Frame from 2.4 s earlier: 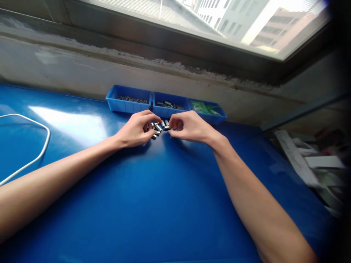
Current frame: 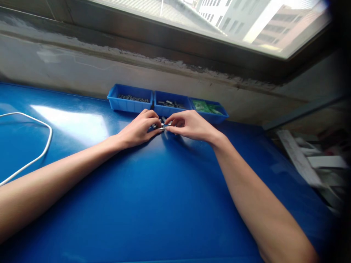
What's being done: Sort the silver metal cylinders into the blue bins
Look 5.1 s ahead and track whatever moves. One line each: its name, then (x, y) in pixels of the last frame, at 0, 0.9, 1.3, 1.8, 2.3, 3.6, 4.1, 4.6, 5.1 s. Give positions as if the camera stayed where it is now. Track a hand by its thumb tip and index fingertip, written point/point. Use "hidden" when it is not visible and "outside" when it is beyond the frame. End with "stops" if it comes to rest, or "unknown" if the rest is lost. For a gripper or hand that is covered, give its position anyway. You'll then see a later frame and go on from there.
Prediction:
silver metal cylinder: (165, 128) (161, 119) (180, 102) hidden hidden hidden hidden hidden hidden
silver metal cylinder: hidden hidden (154, 125) (156, 117) (158, 124) (176, 104) hidden hidden hidden
silver metal cylinder: hidden hidden hidden hidden hidden (161, 126) (162, 120) (162, 118) (160, 121)
left hand: (163, 131)/(161, 129) (163, 124)/(158, 120) (158, 128)/(157, 124) (159, 122)/(159, 113) (166, 130)/(160, 105) (160, 129)/(159, 127) (161, 122)/(159, 121) (163, 122)/(157, 119) (164, 125)/(161, 119)
right hand: (168, 129)/(165, 128) (163, 119)/(163, 118) (180, 103)/(183, 102) (174, 109)/(172, 108) (157, 125)/(158, 126) (180, 104)/(182, 100) (173, 113)/(171, 112) (165, 119)/(162, 116) (165, 120)/(164, 117)

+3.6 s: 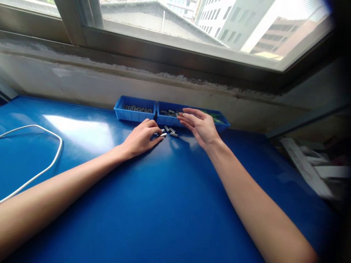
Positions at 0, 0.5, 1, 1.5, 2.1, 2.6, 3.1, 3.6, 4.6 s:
silver metal cylinder: (163, 135) (165, 130) (164, 128) (163, 131) (180, 116) hidden hidden hidden hidden
silver metal cylinder: hidden hidden hidden hidden (162, 132) (162, 128) (164, 129) (185, 114) hidden
left hand: (163, 138)/(162, 136) (164, 132)/(162, 131) (166, 133)/(160, 129) (166, 135)/(164, 129) (162, 136)/(165, 133) (164, 131)/(160, 125) (167, 135)/(161, 123) (166, 136)/(168, 131) (163, 136)/(163, 136)
right hand: (182, 114)/(183, 111) (175, 123)/(174, 121) (168, 129)/(165, 126) (168, 130)/(167, 127) (181, 117)/(181, 113) (171, 124)/(170, 122) (165, 128)/(166, 127) (184, 111)/(187, 113) (171, 132)/(170, 131)

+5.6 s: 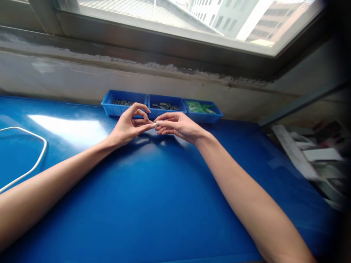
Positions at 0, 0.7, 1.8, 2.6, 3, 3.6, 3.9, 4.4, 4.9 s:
silver metal cylinder: (155, 125) (170, 106) hidden hidden hidden hidden hidden hidden hidden
silver metal cylinder: hidden (166, 128) (154, 124) (174, 108) hidden hidden hidden hidden hidden
silver metal cylinder: hidden (165, 124) (165, 124) (165, 124) (165, 124) (163, 125) (160, 121) (161, 124) (162, 114)
left hand: (156, 127)/(149, 112) (161, 139)/(167, 131) (156, 124)/(149, 115) (155, 121)/(152, 117) (155, 122)/(153, 122) (153, 121)/(152, 120) (154, 123)/(154, 121) (157, 129)/(159, 128) (158, 125)/(157, 126)
right hand: (157, 124)/(156, 122) (172, 108)/(169, 106) (158, 132)/(155, 126) (173, 105)/(174, 105) (168, 128)/(166, 124) (162, 127)/(162, 127) (160, 126)/(162, 122) (162, 120)/(161, 122) (165, 116)/(165, 111)

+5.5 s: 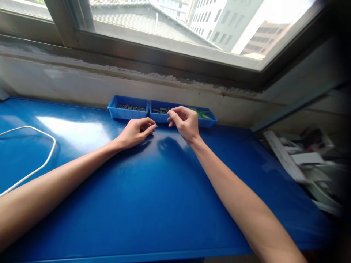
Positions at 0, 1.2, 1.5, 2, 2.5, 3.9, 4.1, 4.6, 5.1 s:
pile of silver metal cylinders: (161, 111) (161, 111) (161, 111) (161, 111) (161, 111) (161, 111) (161, 111) (161, 111) (167, 121)
left hand: (158, 127)/(155, 127) (145, 128)/(137, 129) (148, 129)/(140, 132) (148, 129)/(140, 132) (148, 130)/(140, 133) (149, 122)/(149, 122) (150, 124)/(151, 119) (153, 126)/(159, 118) (153, 127)/(153, 130)
right hand: (168, 112)/(168, 116) (157, 130)/(164, 139) (158, 130)/(163, 136) (157, 130)/(160, 130) (158, 131)/(163, 135) (165, 124)/(164, 127) (171, 121)/(171, 113) (170, 124)/(168, 123) (176, 108)/(174, 105)

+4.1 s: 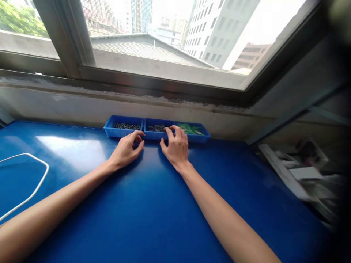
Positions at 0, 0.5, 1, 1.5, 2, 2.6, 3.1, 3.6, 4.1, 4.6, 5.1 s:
pile of silver metal cylinders: (157, 129) (157, 129) (159, 139) (160, 141) (157, 145) (166, 158) stops
left hand: (143, 142)/(145, 137) (147, 144)/(153, 136) (147, 144)/(147, 148) (163, 159)/(158, 154) (164, 157)/(156, 156) (163, 158)/(161, 151) (165, 161)/(167, 148) (167, 162)/(169, 152) (166, 159)/(167, 151) (166, 154)/(167, 144) (164, 146)/(163, 136)
right hand: (164, 138)/(164, 130) (164, 141)/(162, 140) (167, 127)/(166, 123) (167, 133)/(163, 128) (163, 140)/(161, 134) (160, 146)/(159, 138) (163, 143)/(163, 133) (171, 133)/(171, 124) (172, 124)/(173, 122) (175, 121)/(174, 120) (184, 130)/(182, 131)

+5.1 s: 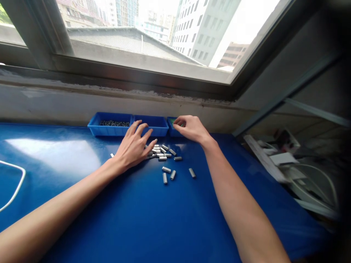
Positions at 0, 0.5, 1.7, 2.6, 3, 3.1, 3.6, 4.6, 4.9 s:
blue bin of small metal nuts: (110, 125) (110, 125) (110, 125) (110, 125) (110, 125) (110, 125) (109, 123) (99, 130) hidden
pile of silver metal cylinders: (160, 154) (160, 154) (145, 153) (153, 154) (153, 154) (153, 154) (153, 154) (163, 147) (157, 148)
left hand: (156, 142)/(154, 131) (140, 145)/(144, 142) (145, 132)/(148, 137) (120, 137)/(124, 126) (114, 138)/(119, 126) (113, 138)/(118, 126) (100, 126)/(106, 137) (104, 132)/(111, 126) unknown
right hand: (175, 125)/(173, 126) (171, 133)/(174, 144) (151, 149)/(151, 143) (162, 130)/(165, 127) (154, 125)/(156, 121) (147, 125)/(149, 122) (115, 129)/(113, 129) (130, 158)/(128, 144) (139, 147)/(141, 141)

